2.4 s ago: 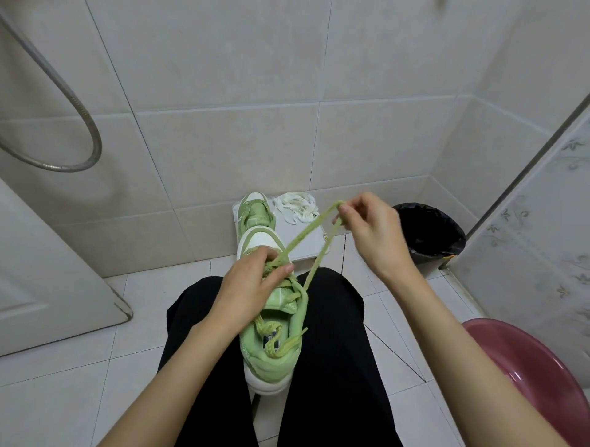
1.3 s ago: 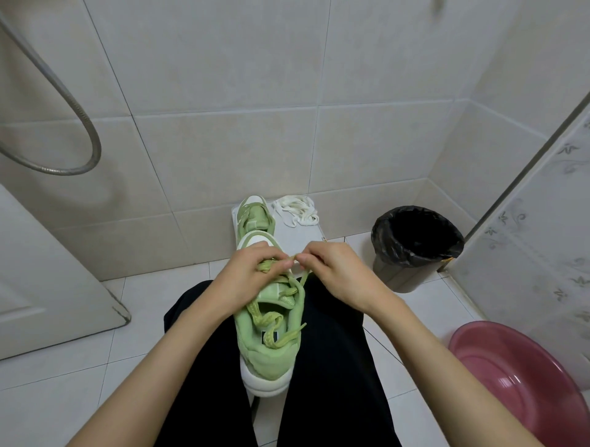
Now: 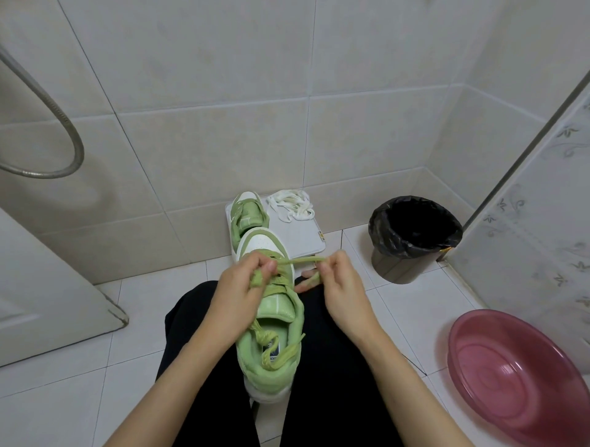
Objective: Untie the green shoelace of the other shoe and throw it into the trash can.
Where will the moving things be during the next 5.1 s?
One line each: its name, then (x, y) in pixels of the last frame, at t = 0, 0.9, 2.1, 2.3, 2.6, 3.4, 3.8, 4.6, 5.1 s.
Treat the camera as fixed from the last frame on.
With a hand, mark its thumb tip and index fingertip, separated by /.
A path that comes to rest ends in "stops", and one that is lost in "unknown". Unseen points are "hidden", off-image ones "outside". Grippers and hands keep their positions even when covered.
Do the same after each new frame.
green shoelace: (279, 277) (259, 286) (258, 287) (255, 287) (257, 285) (260, 286) (256, 287) (255, 287) (267, 286)
left hand: (274, 262)/(276, 276) (248, 295)/(242, 295) (235, 289)/(232, 298) (226, 293)/(219, 298) (230, 289)/(227, 293) (242, 309)/(244, 293) (218, 290)/(214, 304) (236, 286)/(242, 293) (228, 282)/(237, 300)
right hand: (317, 263)/(314, 274) (272, 293)/(267, 290) (256, 291)/(258, 277) (262, 296)/(259, 279) (269, 293)/(264, 276) (289, 286)/(271, 278) (293, 287)/(274, 279) (262, 295)/(266, 291) (298, 296)/(294, 298)

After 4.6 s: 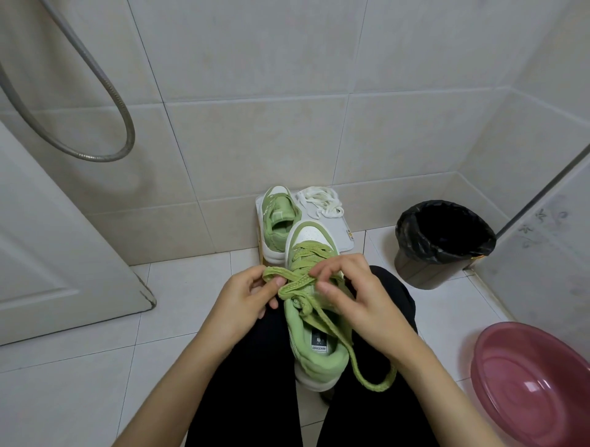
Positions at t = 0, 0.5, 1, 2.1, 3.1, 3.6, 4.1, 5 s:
green shoelace: (302, 278) (315, 278) (294, 269) (291, 273) (293, 281) (314, 272) (319, 279) (327, 283)
left hand: (281, 276)/(287, 284) (274, 272)/(282, 290) (266, 262)/(260, 283) (283, 282)/(262, 265) (210, 276)/(209, 287) (293, 285)/(297, 282) (303, 290)/(298, 297) (339, 322)/(325, 269)
right hand: (312, 286)/(316, 283) (350, 290)/(345, 292) (278, 307)/(288, 263) (285, 310)/(293, 270) (297, 309)/(301, 277) (332, 293)/(329, 277) (320, 353)/(315, 354) (341, 295)/(351, 301)

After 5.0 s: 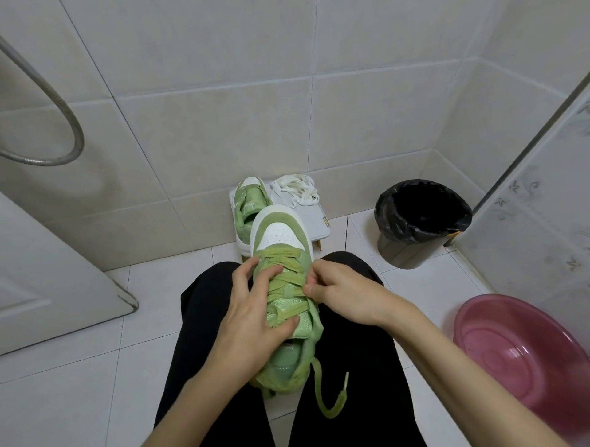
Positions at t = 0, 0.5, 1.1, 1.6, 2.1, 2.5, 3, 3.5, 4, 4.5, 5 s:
green shoelace: (286, 275) (285, 282) (279, 280) (284, 284) (291, 273) (301, 273) (285, 280) (294, 287) (279, 271) (296, 269) (273, 285)
left hand: (300, 313)/(284, 261) (297, 312)/(278, 260) (291, 303)/(276, 259) (302, 310)/(283, 262) (281, 276)/(287, 268) (294, 288)/(295, 280) (262, 227)/(265, 254) (298, 278)/(300, 288) (247, 220)/(253, 248) (289, 275)/(281, 283) (268, 308)/(274, 299)
right hand: (302, 286)/(310, 291) (300, 289)/(301, 293) (296, 287)/(299, 284) (313, 298)/(315, 310) (315, 278)/(301, 282) (336, 273)/(341, 291) (313, 298)/(309, 305) (300, 284)/(307, 304) (313, 284)/(307, 283) (353, 246)/(339, 254) (323, 260)/(316, 290)

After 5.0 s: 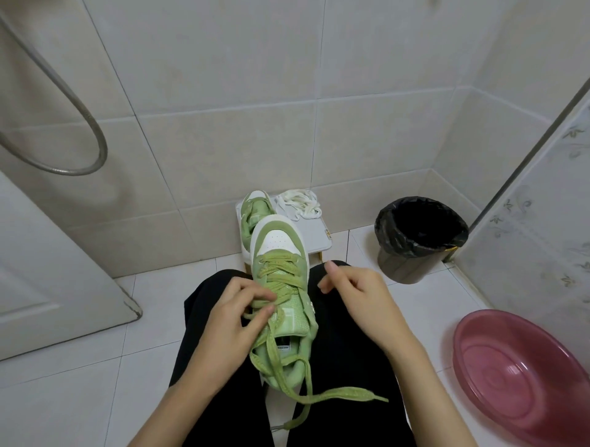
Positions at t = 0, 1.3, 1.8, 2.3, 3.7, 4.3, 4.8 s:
green shoelace: (278, 286) (277, 283) (277, 279) (274, 277) (271, 286) (271, 285) (266, 288)
left hand: (274, 307)/(280, 299) (268, 282)/(252, 295) (257, 291)/(256, 284) (257, 291)/(255, 276) (165, 296)/(164, 305) (263, 298)/(257, 279) (207, 300)/(215, 284)
right hand: (325, 264)/(318, 292) (269, 316)/(294, 297) (275, 313)/(298, 297) (271, 312)/(297, 297) (280, 308)/(303, 300) (277, 312)/(301, 302) (276, 311)/(300, 302)

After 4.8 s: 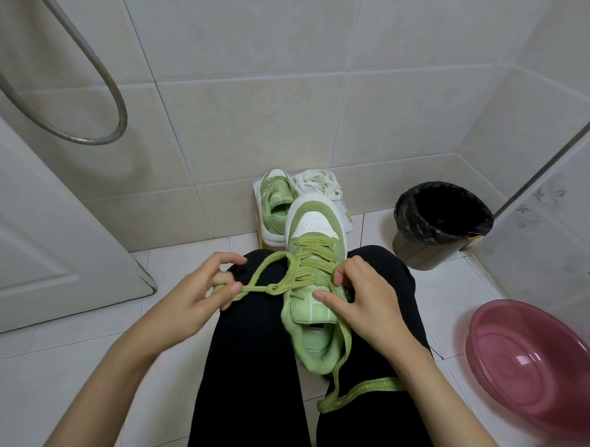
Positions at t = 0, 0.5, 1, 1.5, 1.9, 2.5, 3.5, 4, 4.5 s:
green shoelace: (304, 271) (305, 267) (286, 264) (289, 264) (313, 261) (319, 266) (321, 259) stops
left hand: (245, 281)/(252, 265) (273, 297)/(277, 288) (274, 292)/(275, 297) (260, 297)/(257, 314) (308, 276)/(296, 259) (328, 285)/(312, 261) (320, 281)/(311, 260) stops
right hand: (312, 295)/(337, 286) (314, 290)/(326, 278) (285, 255)/(286, 249) (307, 266)/(288, 256) (334, 280)/(330, 278) (334, 269)/(339, 274) (337, 258)/(335, 263) (343, 263)/(358, 284) (354, 258)/(340, 260)

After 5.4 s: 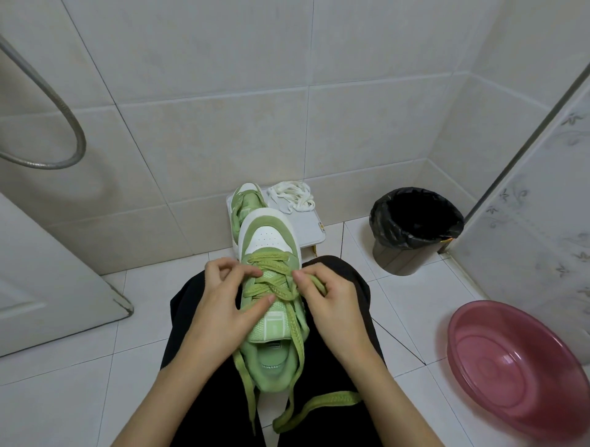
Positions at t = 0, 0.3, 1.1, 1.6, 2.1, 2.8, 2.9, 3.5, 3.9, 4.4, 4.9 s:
green shoelace: (275, 276) (285, 273) (268, 271) (271, 270) (280, 266) (284, 267) (288, 266) (290, 262) (294, 261) (279, 267) (266, 276)
left hand: (276, 296)/(268, 275) (281, 270)/(279, 273) (255, 273)/(259, 245) (243, 243)/(258, 250) (273, 261)/(277, 247) (269, 247)/(274, 239) (272, 253)/(282, 247) (281, 237)/(285, 252) (286, 239)/(290, 251) (257, 264)/(254, 255) (247, 302)/(248, 288)
right hand: (294, 273)/(289, 280) (295, 283)/(294, 276) (291, 267)/(285, 279) (291, 264)/(286, 262) (313, 259)/(307, 265) (335, 256)/(332, 256) (363, 251)/(357, 256) (313, 270)/(312, 260) (331, 251)/(321, 253) (356, 264)/(351, 244) (276, 295)/(280, 294)

